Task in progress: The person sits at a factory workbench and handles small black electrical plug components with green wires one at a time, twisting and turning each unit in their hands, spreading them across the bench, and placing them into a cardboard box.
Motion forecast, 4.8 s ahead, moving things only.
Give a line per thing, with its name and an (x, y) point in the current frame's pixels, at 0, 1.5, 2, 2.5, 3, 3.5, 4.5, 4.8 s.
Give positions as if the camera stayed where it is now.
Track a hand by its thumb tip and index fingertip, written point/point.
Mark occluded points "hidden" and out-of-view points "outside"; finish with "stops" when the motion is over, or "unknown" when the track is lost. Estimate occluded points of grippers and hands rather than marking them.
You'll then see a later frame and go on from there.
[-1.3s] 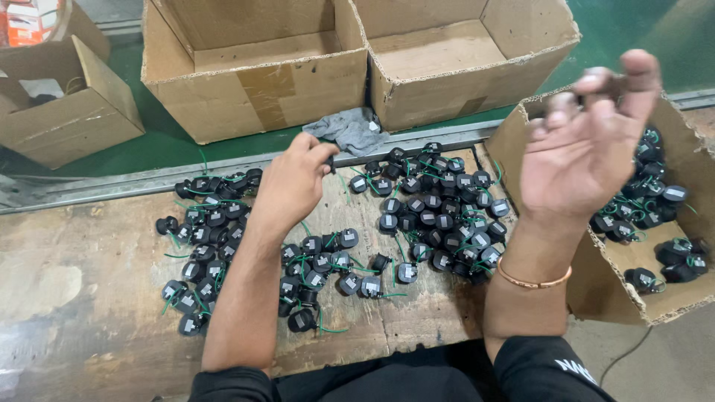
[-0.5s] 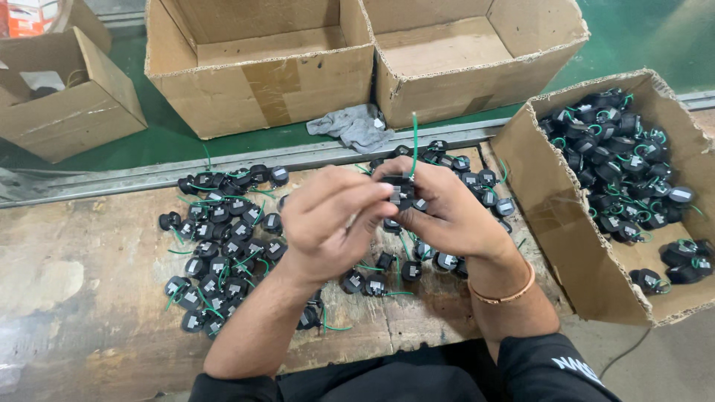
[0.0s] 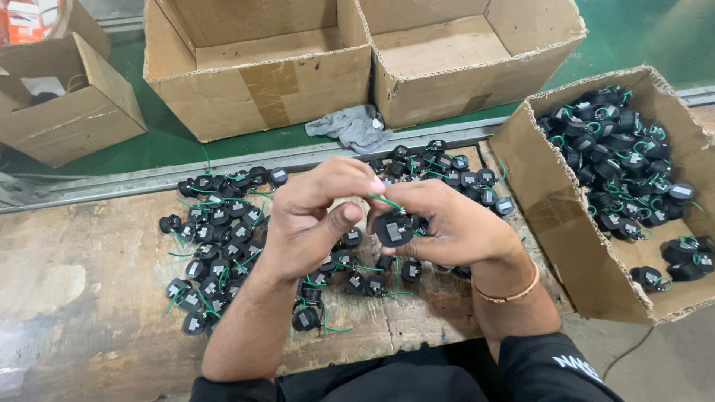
black plug component with green wire: (393, 228) (467, 182) (478, 173) (479, 169) (466, 169) hidden hidden hidden
black plug component with green wire: (384, 262) hidden hidden hidden (392, 219) (395, 236) (408, 220) (409, 219)
left hand: (365, 214)/(378, 189) (405, 264)/(423, 210) (391, 283)/(402, 264) (389, 274)/(395, 271) (371, 210)/(396, 201) (379, 227)/(394, 208) (409, 228)/(384, 213) (411, 225)/(391, 209)
right hand: (390, 252)/(371, 216) (435, 197)/(444, 164) (443, 190)/(468, 120) (444, 180)/(451, 150) (427, 189)/(432, 132) (378, 260)/(363, 220) (395, 234)/(397, 203) (392, 234)/(397, 202)

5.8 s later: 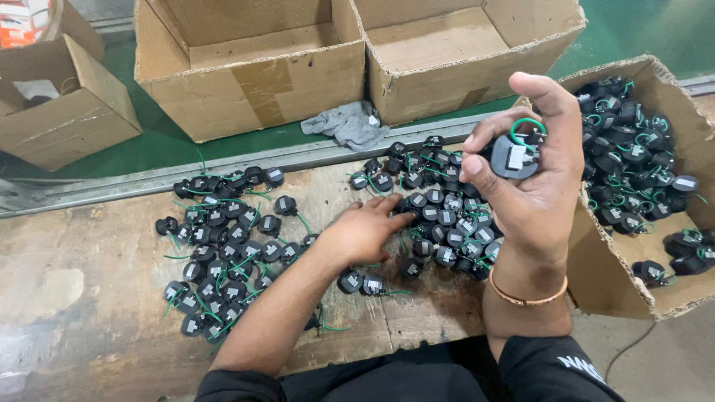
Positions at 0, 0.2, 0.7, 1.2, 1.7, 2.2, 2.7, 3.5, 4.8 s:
black plug component with green wire: (514, 156) (527, 153) (519, 155) (510, 157) (488, 153) (403, 184) (389, 207) hidden (545, 100)
black plug component with green wire: (359, 181) (359, 181) hidden hidden hidden (356, 205) (365, 223) (371, 232) (578, 74)
left hand: (384, 262)/(416, 214) (384, 238)/(408, 201) (381, 202)/(383, 204) (360, 196)/(366, 195) (359, 183)/(366, 180) (354, 180)/(355, 179) (361, 195)/(363, 189) (361, 202)/(358, 193) (371, 228)/(377, 171)
right hand: (464, 159)/(517, 90) (476, 161)/(559, 68) (482, 178)/(522, 87) (461, 172)/(486, 111) (451, 162)/(475, 101) (376, 240)/(372, 154) (364, 254)/(357, 201) (375, 267)/(366, 217) (603, 88)/(582, 62)

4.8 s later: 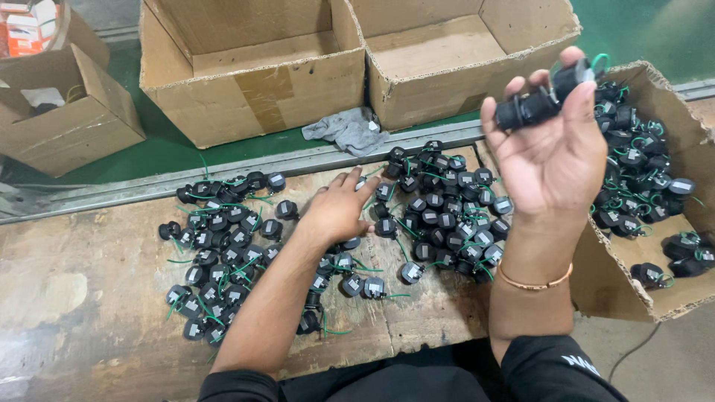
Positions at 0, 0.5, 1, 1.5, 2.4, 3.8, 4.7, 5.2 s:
black plug component with green wire: (572, 80) (650, 103) hidden hidden hidden hidden hidden hidden
black plug component with green wire: hidden hidden hidden (358, 171) (410, 204) hidden hidden hidden
left hand: (372, 231)/(378, 175) (357, 223)/(362, 201) (343, 213)/(355, 199) (349, 172)/(356, 155) (393, 219)/(383, 202) (386, 232)/(391, 223) (390, 231)/(393, 235) (388, 231)/(389, 233)
right hand: (596, 93)/(575, 68) (706, 96)/(663, 83) (701, 89)/(697, 63) (448, 154)/(479, 64) (385, 221)/(389, 192) (700, 90)/(700, 62) (507, 199)/(519, 131) (490, 200)/(502, 133)

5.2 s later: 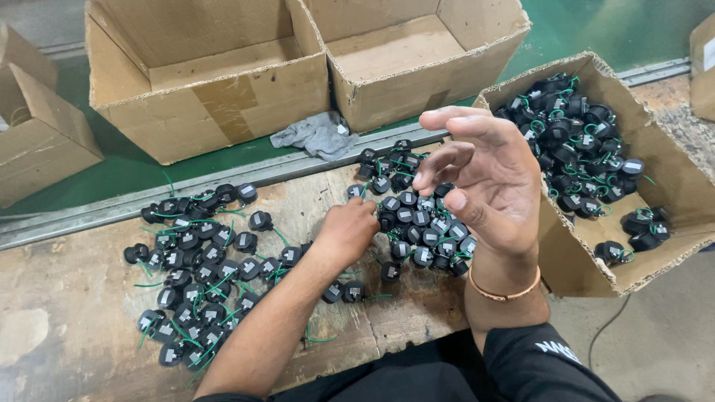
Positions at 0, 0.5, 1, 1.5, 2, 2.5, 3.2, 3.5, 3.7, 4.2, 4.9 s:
black plug component with green wire: hidden (337, 167) (334, 252) (354, 212) (402, 181) (430, 164) (360, 228) hidden hidden hidden (455, 123)
black plug component with green wire: (355, 193) (355, 193) (355, 193) (355, 193) (355, 193) (355, 193) (330, 227) (342, 230) (352, 216) (352, 206) (468, 95)
left hand: (365, 233)/(366, 235) (329, 173)/(333, 165) (325, 216)/(334, 209) (361, 224)/(334, 207) (356, 193)/(333, 171) (336, 203)/(336, 202) (309, 185)/(321, 174) (322, 196)/(331, 186) (333, 202)/(340, 191) (355, 194)/(331, 193) (362, 205)/(340, 193)
right hand: (454, 196)/(459, 130) (412, 196)/(419, 120) (333, 285)/(316, 234) (349, 233)/(339, 197) (379, 195)/(380, 151) (405, 174)/(403, 134) (339, 262)/(333, 220) (339, 263)/(348, 221) (346, 247)/(342, 209) (343, 218)/(333, 185) (460, 109)/(467, 64)

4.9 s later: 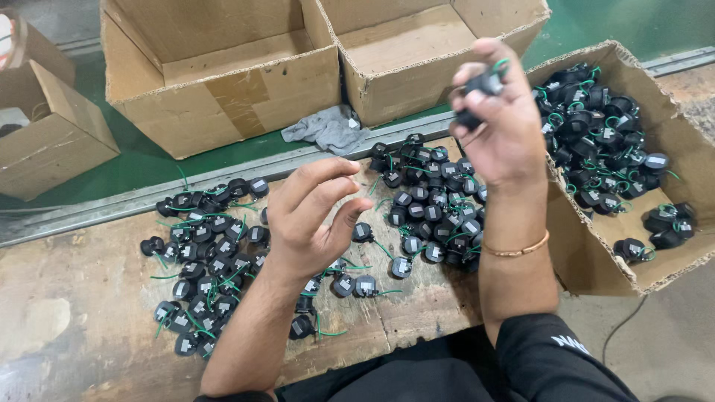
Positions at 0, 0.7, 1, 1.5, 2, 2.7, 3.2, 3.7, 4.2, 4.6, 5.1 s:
pile of black plug components: (212, 264) (212, 264) (212, 264) (212, 264) (212, 264) (212, 264) (212, 264) (227, 270) (214, 256) (207, 249) (209, 246)
pile of black plug components: (433, 207) (433, 207) (433, 207) (433, 207) (433, 207) (433, 207) (428, 210) (385, 219) (374, 231) (383, 216) (383, 212)
left hand: (373, 200)/(352, 187) (380, 197)/(367, 182) (395, 203)/(390, 181) (395, 283)/(432, 233) (412, 276)/(440, 235) (375, 276)/(386, 233) (292, 360)/(228, 327) (330, 325)/(266, 270) (356, 294)/(309, 225) (346, 292)/(313, 237) (213, 283)/(174, 262)
right hand: (475, 101)/(483, 55) (617, 64)/(611, 49) (637, 91)/(648, 49) (644, 177)/(650, 114) (630, 211)/(635, 163) (484, 291)/(525, 213) (423, 287)/(467, 214) (367, 271)/(388, 207) (388, 308)/(392, 266) (390, 302)/(387, 276) (377, 325)/(373, 321)

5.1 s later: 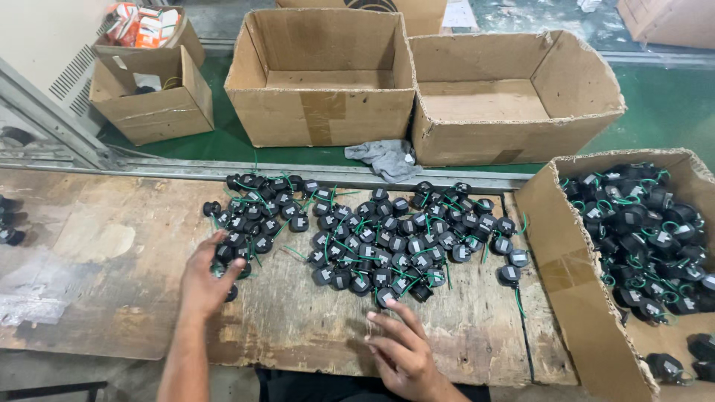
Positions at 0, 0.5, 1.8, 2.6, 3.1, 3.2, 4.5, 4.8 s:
pile of black plug components: (255, 223) (305, 232) (306, 236) (313, 246) (307, 248) stops
left hand: (247, 256)/(224, 227) (328, 265)/(299, 227) (257, 221)/(269, 210) (345, 222)/(354, 190) (345, 192)/(356, 187) (344, 191)/(355, 183) (357, 174)/(357, 166) (354, 179)/(357, 170)
right hand: (375, 346)/(372, 339) (346, 349)/(341, 337) (365, 315)/(358, 305) (497, 275)/(517, 243) (452, 192)/(458, 162) (453, 195)/(460, 166) (360, 247)/(362, 213) (372, 235)/(358, 203)

